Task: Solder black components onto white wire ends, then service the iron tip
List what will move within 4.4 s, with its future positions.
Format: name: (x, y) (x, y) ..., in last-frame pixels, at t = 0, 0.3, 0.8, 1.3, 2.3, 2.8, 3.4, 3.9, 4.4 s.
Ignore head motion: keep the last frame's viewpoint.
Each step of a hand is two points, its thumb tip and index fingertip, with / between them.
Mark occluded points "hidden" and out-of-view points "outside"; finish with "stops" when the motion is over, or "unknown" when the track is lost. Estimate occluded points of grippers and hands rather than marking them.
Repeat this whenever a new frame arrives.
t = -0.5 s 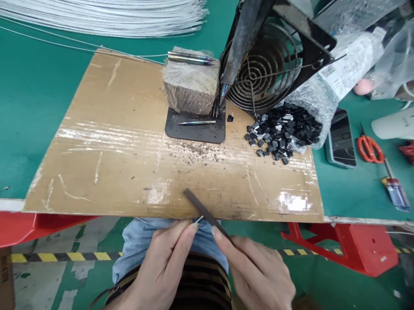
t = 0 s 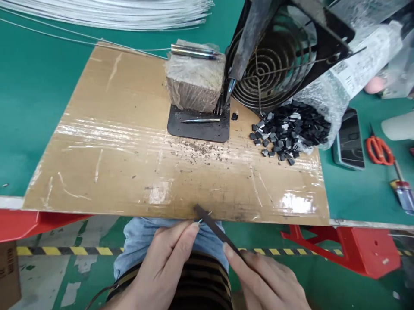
flat metal file: (219, 232) (211, 215) (218, 232) (217, 225) (209, 207) (217, 228) (210, 210) (207, 206) (213, 224)
left hand: (192, 225)/(180, 261) (192, 223)/(180, 260) (191, 223)/(178, 261) (188, 228)/(190, 251) (192, 224)/(187, 258) (192, 224)/(182, 261) (190, 224)/(180, 261) (188, 228)/(191, 251) (191, 226)/(192, 255)
right hand: (244, 252)/(222, 243) (241, 243)/(218, 234) (244, 250)/(221, 242) (241, 249)/(220, 238) (240, 242)/(219, 231) (242, 248)/(221, 240) (240, 240)/(219, 232) (239, 240)/(217, 232) (240, 245)/(219, 239)

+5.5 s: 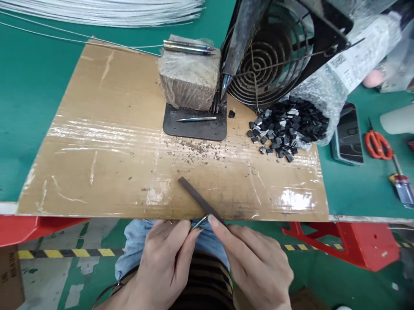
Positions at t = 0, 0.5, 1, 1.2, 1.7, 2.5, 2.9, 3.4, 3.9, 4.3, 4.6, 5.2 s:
flat metal file: (204, 204) (210, 217) (218, 230) (203, 202) (208, 213) (210, 219) (207, 211) (214, 229) (210, 219) (213, 218) (217, 229) (202, 202)
left hand: (185, 228)/(186, 254) (186, 228)/(186, 256) (186, 229)/(184, 255) (186, 228)/(184, 257) (187, 228)/(185, 257) (186, 228)/(184, 258) (186, 228)/(185, 257) (187, 229)/(184, 258) (186, 227)/(185, 257) (191, 226)/(183, 260) (191, 223)/(181, 256) (186, 222)/(172, 261)
right hand: (235, 241)/(214, 231) (242, 247)/(219, 236) (243, 253)/(220, 243) (234, 241)/(214, 230) (237, 244)/(217, 233) (242, 249)/(219, 238) (236, 246)/(217, 235) (243, 255)/(219, 241) (239, 245)/(217, 235) (240, 245)/(217, 236) (242, 249)/(221, 241) (237, 234)/(217, 226)

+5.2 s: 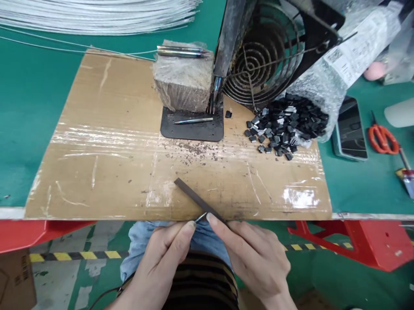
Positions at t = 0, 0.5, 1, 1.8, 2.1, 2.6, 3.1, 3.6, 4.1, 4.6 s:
flat metal file: (202, 203) (209, 216) (217, 228) (216, 229) (209, 219) (217, 227) (210, 215) (202, 205) (208, 220) (219, 231)
left hand: (187, 224)/(173, 262) (190, 227)/(185, 257) (193, 226)/(178, 260) (186, 229)/(181, 259) (186, 229)/(180, 260) (187, 228)/(182, 259) (191, 222)/(176, 259) (189, 223)/(171, 264) stops
right hand: (237, 234)/(216, 227) (239, 245)/(218, 234) (244, 250)/(222, 239) (242, 252)/(220, 241) (241, 248)/(218, 236) (241, 250)/(220, 238) (240, 243)/(218, 235) (236, 237)/(216, 230) (241, 243)/(217, 237) (245, 249)/(223, 241)

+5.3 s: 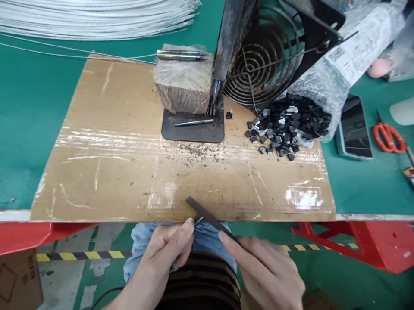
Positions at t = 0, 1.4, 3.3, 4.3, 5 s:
flat metal file: (213, 220) (210, 215) hidden (205, 211) (209, 212)
left hand: (186, 220)/(171, 266) (188, 228)/(186, 259) (185, 227)/(185, 255) (187, 228)/(180, 259) (188, 227)/(181, 259)

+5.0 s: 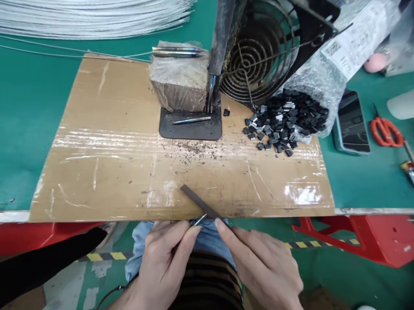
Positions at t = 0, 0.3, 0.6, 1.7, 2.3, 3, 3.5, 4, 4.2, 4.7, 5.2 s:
flat metal file: (208, 210) (220, 230) (216, 227) (208, 212) (217, 224) (219, 230) (214, 226) (206, 215) (216, 227) (204, 207) (207, 212)
right hand: (245, 241)/(221, 231) (246, 250)/(224, 239) (246, 248)/(223, 237) (245, 243)/(222, 232) (244, 243)/(224, 235) (245, 243)/(223, 236) (252, 250)/(225, 242) (243, 243)/(218, 233) (247, 248)/(223, 239) (241, 241)/(220, 233) (241, 242)/(221, 234)

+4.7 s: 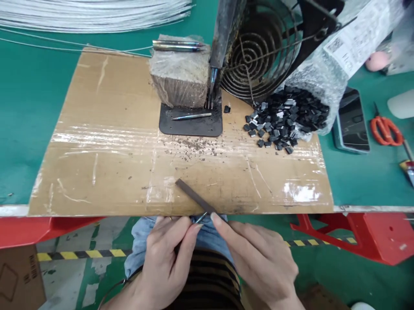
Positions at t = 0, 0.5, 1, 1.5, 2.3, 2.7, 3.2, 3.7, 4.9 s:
flat metal file: (204, 204) (207, 209) (218, 228) (214, 217) (214, 218) (213, 217) (205, 203) (213, 218) (213, 219)
right hand: (241, 237)/(220, 229) (240, 238)/(220, 230) (244, 245)/(224, 236) (242, 244)/(221, 233) (245, 241)/(225, 233) (245, 240)/(223, 233) (239, 232)/(219, 227) (241, 235)/(221, 231) (241, 240)/(221, 232)

